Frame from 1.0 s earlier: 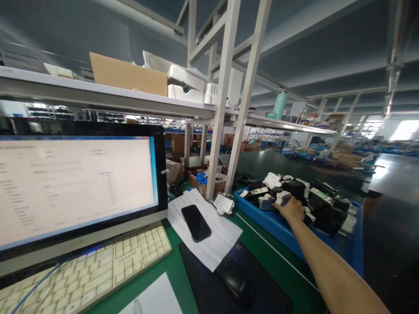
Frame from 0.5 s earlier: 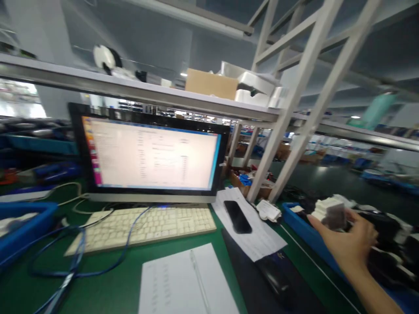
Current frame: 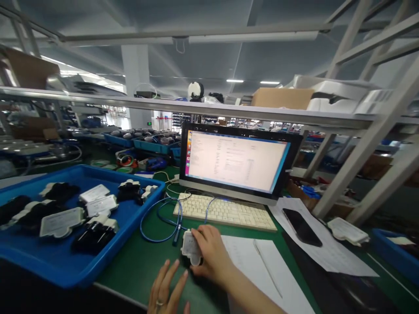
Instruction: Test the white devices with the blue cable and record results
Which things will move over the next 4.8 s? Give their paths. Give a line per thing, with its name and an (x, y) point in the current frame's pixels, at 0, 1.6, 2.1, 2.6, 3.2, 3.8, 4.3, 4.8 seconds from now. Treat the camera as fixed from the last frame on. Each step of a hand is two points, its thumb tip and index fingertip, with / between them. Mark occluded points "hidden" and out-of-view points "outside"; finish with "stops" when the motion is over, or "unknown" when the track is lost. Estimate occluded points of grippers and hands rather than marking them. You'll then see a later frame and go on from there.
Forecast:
left hand: (174, 292)/(184, 273) (196, 267)/(197, 248) (194, 265)/(197, 248) (189, 260)/(196, 245) stops

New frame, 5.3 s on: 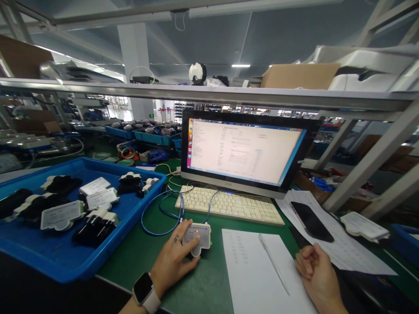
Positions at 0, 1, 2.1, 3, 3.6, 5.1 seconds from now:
blue cable: (167, 214) (167, 214) (171, 191) (172, 201) (170, 203) (170, 205)
black computer mouse: (376, 292) (376, 292) (376, 292) (372, 293) (370, 294) (368, 295)
left hand: (193, 253)/(199, 240) (193, 255)/(199, 238) (181, 215)/(181, 207) (190, 228)/(189, 218) (190, 231)/(190, 223) (190, 233)/(193, 226)
right hand: (312, 242)/(308, 256) (311, 242)/(307, 255) (311, 241)/(306, 255) (366, 263)/(361, 277) (355, 290)/(354, 271) (356, 292)/(346, 270)

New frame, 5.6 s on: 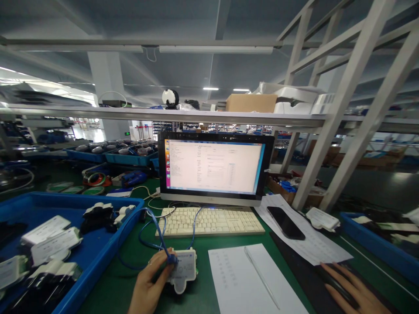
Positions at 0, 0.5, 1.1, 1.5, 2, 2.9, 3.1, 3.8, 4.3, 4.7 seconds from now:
blue cable: (148, 237) (132, 236) (146, 243) stops
white pen: (261, 276) (261, 276) (258, 272) (278, 266) outside (273, 270) (257, 260) (253, 264) stops
white record sheet: (251, 281) (251, 281) (251, 281) (251, 281) (253, 309) (231, 312) stops
left hand: (172, 266)/(175, 254) (155, 262)/(152, 251) (158, 258)/(158, 251) stops

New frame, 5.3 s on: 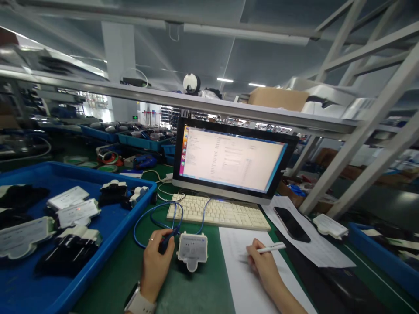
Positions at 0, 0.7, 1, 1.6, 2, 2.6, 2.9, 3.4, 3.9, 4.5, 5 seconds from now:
right hand: (247, 245)/(255, 255) (252, 246)/(258, 259) (251, 246)/(258, 258) (252, 248)/(259, 257) (247, 252)/(254, 261) (248, 253)/(255, 261) stops

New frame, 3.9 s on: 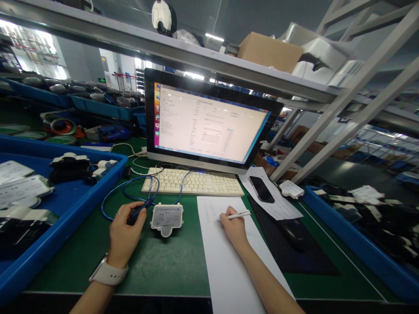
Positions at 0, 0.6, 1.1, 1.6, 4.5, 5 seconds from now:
white and black device: hidden hidden hidden hidden (416, 220) (397, 219)
white pen: (235, 215) (236, 215) (235, 215) (244, 213) (235, 213) (235, 213)
right hand: (223, 216)/(228, 222) (224, 215)/(229, 222) (224, 216)/(230, 221) (229, 213)/(235, 219) (394, 204)/outside (384, 204)/(401, 211)

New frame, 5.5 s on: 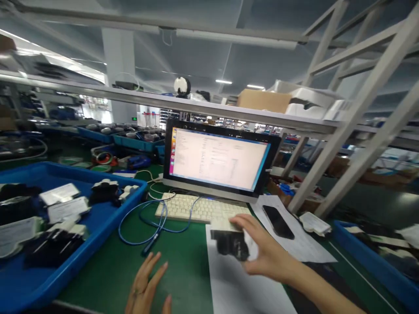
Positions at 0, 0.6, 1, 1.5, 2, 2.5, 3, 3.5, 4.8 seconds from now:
white and black device: (232, 239) (180, 251) (179, 266) (179, 237) stops
right hand: (247, 257)/(231, 223) (202, 247)/(188, 246) (239, 236)/(241, 218) (260, 227)/(262, 241) (277, 237)/(280, 248) stops

